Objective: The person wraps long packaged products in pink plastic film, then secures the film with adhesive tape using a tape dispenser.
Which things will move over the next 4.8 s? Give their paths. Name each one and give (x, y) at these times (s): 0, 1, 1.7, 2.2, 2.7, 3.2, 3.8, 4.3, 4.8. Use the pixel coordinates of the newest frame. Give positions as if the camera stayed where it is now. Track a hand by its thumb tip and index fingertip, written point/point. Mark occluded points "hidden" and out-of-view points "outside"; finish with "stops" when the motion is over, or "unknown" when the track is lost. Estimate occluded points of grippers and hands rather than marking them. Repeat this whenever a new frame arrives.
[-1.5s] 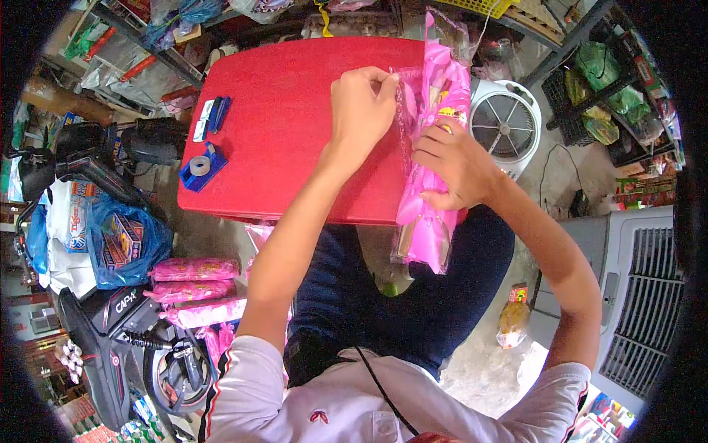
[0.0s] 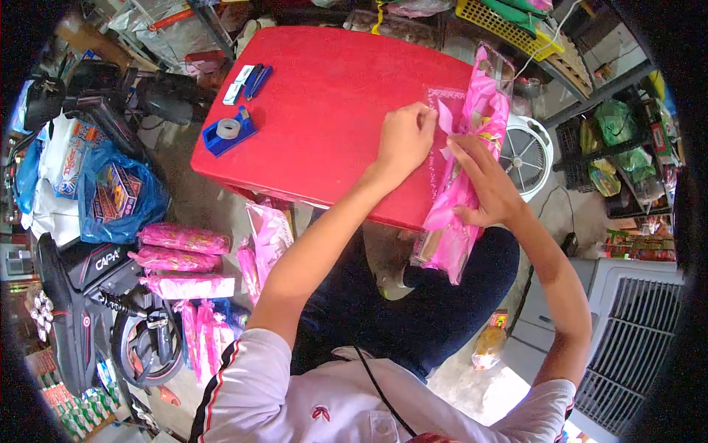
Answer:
left hand: (435, 114)/(430, 116) (483, 141)/(479, 135) (478, 124)/(476, 117) (482, 130)/(476, 131) (478, 144)/(470, 141) (478, 147)/(471, 143) (485, 174)/(439, 106) (483, 174)/(447, 108) (484, 170)/(449, 112)
right hand: (454, 212)/(450, 144) (453, 206)/(443, 161) (479, 168)/(493, 138) (466, 165)/(476, 136) (490, 131)/(490, 131) (489, 132)/(488, 134) (495, 137)/(488, 138) (496, 138)/(492, 140) (494, 138)/(487, 136)

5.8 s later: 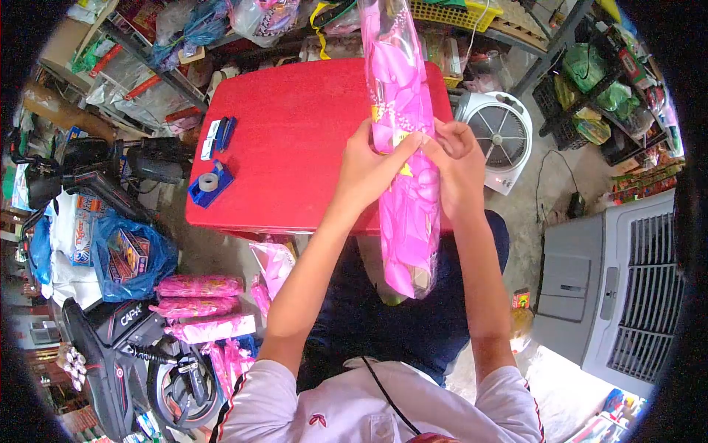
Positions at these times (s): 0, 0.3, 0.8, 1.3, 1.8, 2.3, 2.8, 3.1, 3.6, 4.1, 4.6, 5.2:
long package in pink film: (404, 144) (397, 143) (379, 148) (338, 156) (248, 214) (250, 237) (250, 228) (251, 217) (257, 235) (250, 241) (252, 238) (257, 236)
left hand: (416, 138)/(398, 126) (415, 143)/(398, 130) (397, 137)/(386, 127) (328, 121)/(338, 121) (172, 189)/(209, 143) (176, 209)/(210, 168) (177, 213)/(211, 175) (177, 209)/(208, 179) (177, 218)/(213, 175) (189, 206)/(214, 180) (197, 198)/(218, 175) (192, 201)/(223, 168)
right hand: (422, 140)/(440, 126) (418, 143)/(428, 125) (421, 143)/(411, 122) (436, 142)/(405, 116) (371, 284)/(384, 260) (359, 283)/(363, 273) (353, 299)/(372, 280) (345, 268)/(377, 248) (369, 272)/(369, 252) (363, 305)/(364, 293) (368, 313)/(341, 290) (368, 291)/(375, 264)

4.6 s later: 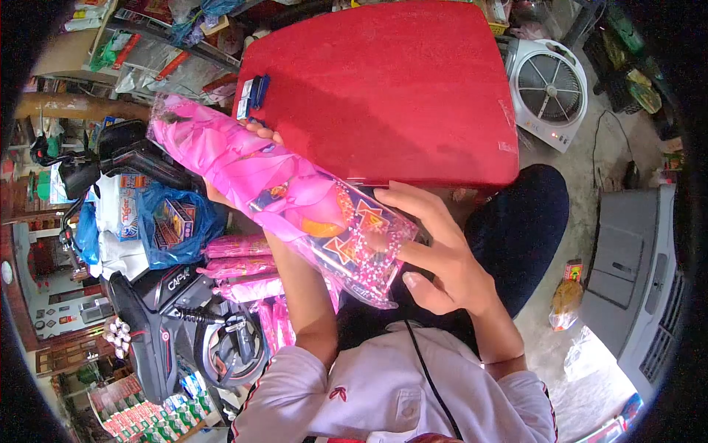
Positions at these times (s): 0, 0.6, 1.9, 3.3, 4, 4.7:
long package in pink film: (279, 190) (293, 189) (290, 172) (256, 161) (400, 142) (468, 131)
left hand: (226, 156)/(244, 130) (222, 159)/(250, 123) (203, 170)/(240, 118) (218, 173)/(262, 119) (430, 181)/(407, 145) (459, 188)/(426, 134)
right hand: (406, 275)/(375, 246) (410, 249)/(417, 217) (414, 254)/(429, 230) (429, 231)/(448, 157) (405, 230)/(423, 165) (437, 191)/(459, 151)

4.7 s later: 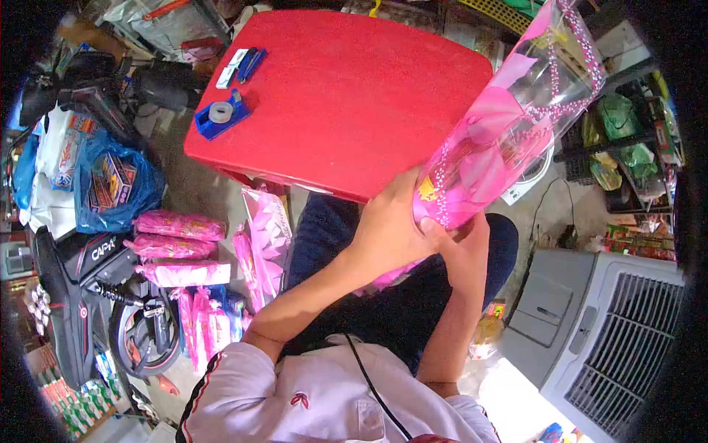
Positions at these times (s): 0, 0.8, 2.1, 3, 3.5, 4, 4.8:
long package in pink film: (465, 177) (472, 166) (391, 135) (384, 127) (377, 127) (390, 123) (421, 120)
left hand: (442, 224)/(425, 168) (449, 219)/(450, 169) (392, 174)/(386, 148) (388, 172)/(377, 143) (394, 188)/(378, 148) (378, 194)/(370, 139) (219, 117)/(219, 106)
right hand: (424, 223)/(447, 191) (468, 206)/(467, 170) (411, 154)/(410, 129) (416, 158)/(420, 160) (416, 162)/(417, 161) (416, 162)/(416, 167) (451, 134)/(442, 136)

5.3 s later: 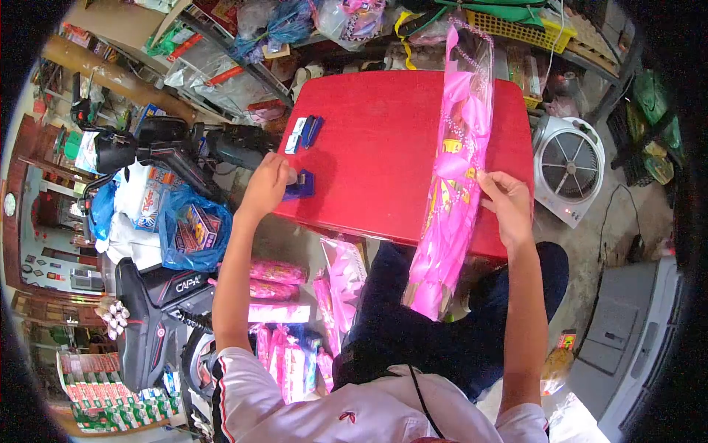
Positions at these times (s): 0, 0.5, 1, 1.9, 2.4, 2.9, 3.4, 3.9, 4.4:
long package in pink film: (457, 168) (457, 171) (455, 173) (457, 172) (468, 174) (465, 179) (464, 185) stops
roll of clear tape: (288, 176) (293, 173) (288, 178) (419, 203) (473, 186) (477, 188) (480, 177) (473, 170) (471, 170)
left hand: (285, 163)/(286, 168) (296, 157)/(297, 176) (281, 158)/(300, 166) (400, 184)/(423, 193) (472, 184)/(466, 188) (478, 186)/(475, 182) (472, 170)/(468, 173) (467, 165)/(466, 167) (467, 163)/(465, 170)

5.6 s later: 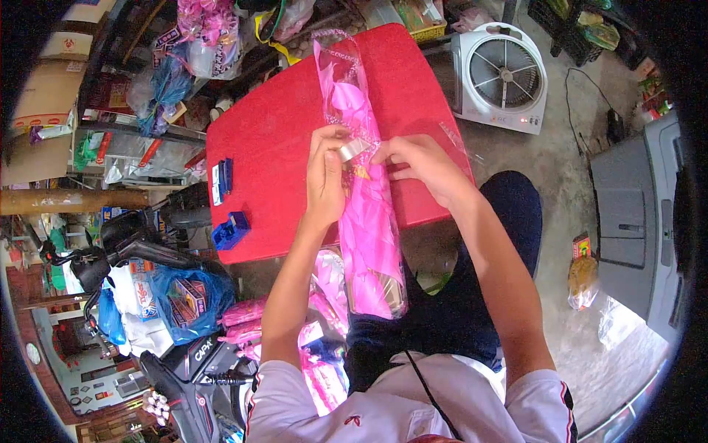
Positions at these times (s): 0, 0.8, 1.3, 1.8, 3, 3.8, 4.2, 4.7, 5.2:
roll of clear tape: (352, 150) (355, 151) (358, 150) (354, 147) (365, 138) (376, 134) (388, 124) (383, 126) (391, 116)
left hand: (333, 150)/(349, 149) (336, 149)/(349, 150) (344, 147)/(353, 150) (344, 144)/(352, 148) (352, 138)/(354, 139) (371, 156)/(358, 129) (384, 164)/(367, 125) (376, 161)/(367, 128) (375, 159)/(365, 125)
right hand: (382, 145)/(373, 160) (382, 148)/(374, 156) (383, 146)/(379, 154) (384, 145)/(384, 154) (382, 139)/(369, 144) (391, 141)/(383, 138) (390, 147)/(386, 146) (405, 120)/(382, 106) (404, 113)/(397, 104)

